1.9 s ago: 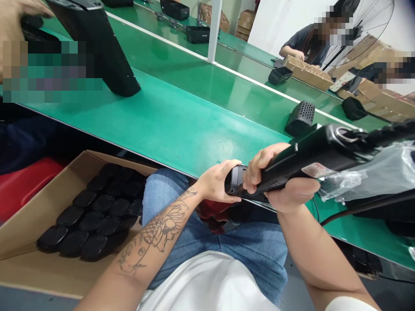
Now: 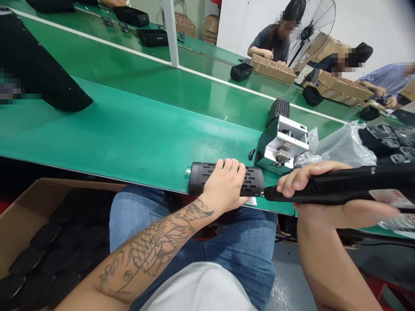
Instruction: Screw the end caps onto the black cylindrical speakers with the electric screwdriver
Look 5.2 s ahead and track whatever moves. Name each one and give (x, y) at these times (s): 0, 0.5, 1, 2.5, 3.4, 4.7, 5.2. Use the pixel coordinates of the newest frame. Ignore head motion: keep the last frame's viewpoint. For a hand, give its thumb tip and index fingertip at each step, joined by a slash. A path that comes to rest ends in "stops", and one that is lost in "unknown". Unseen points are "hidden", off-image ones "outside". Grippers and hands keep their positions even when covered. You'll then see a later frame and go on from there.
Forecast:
black electric screwdriver: (334, 186) (328, 175) (327, 177) hidden (288, 177) (292, 177) (327, 146)
black perforated cylindrical speaker: (226, 180) (226, 180) (226, 180) (231, 182) (231, 182) (231, 183) (235, 182)
left hand: (249, 197)/(241, 168) (248, 197)/(241, 168) (249, 197)/(242, 169) (227, 198)/(234, 166) stops
right hand: (412, 210)/(317, 175) (364, 187)/(310, 172) (358, 190)/(305, 173) unknown

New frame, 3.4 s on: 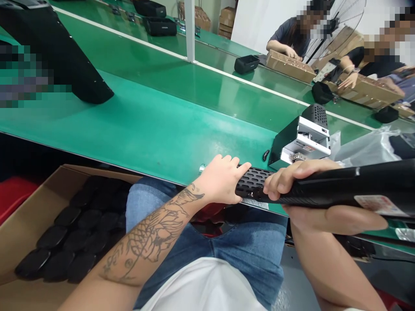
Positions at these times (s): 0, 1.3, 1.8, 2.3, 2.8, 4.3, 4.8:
black electric screwdriver: (337, 187) (335, 186) (359, 153) (371, 192) (265, 167) hidden (248, 159)
black perforated cylindrical speaker: (245, 182) (245, 183) (250, 182) (246, 182) (226, 182) (245, 181) (229, 27)
left hand: (241, 198)/(248, 167) (240, 196)/(248, 166) (244, 197)/(248, 166) (224, 198)/(230, 158) (222, 199)/(225, 163) (218, 203)/(228, 162) (203, 118)/(186, 97)
right hand: (383, 218)/(301, 179) outside/(318, 171) (396, 144)/(357, 146) unknown

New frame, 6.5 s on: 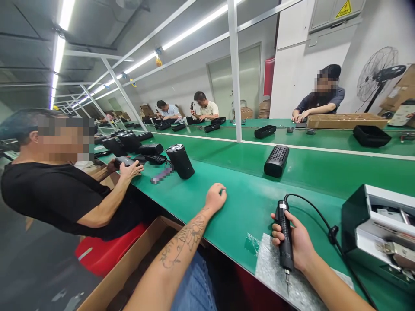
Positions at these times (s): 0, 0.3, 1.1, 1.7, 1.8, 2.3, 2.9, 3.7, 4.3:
black electric screwdriver: (284, 238) (290, 232) (295, 229) stops
left hand: (224, 191)/(226, 190) (278, 209)/(282, 206) (282, 226)/(281, 226) (279, 226)/(281, 229) (279, 225)/(281, 228) (278, 224)/(282, 222) stops
right hand: (284, 212)/(274, 215) (294, 212)/(283, 212) (296, 212)/(286, 209) stops

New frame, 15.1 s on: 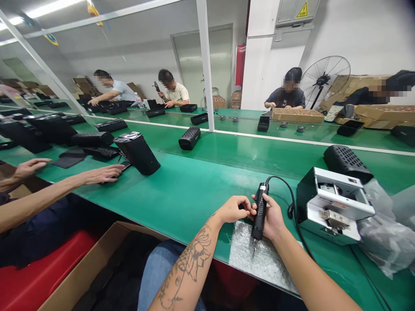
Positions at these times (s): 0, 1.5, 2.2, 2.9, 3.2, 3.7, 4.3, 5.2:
left hand: (245, 215)/(249, 212) (246, 204)/(245, 192) (244, 203)/(244, 194) (244, 202)/(245, 201) (243, 202)/(245, 195) stops

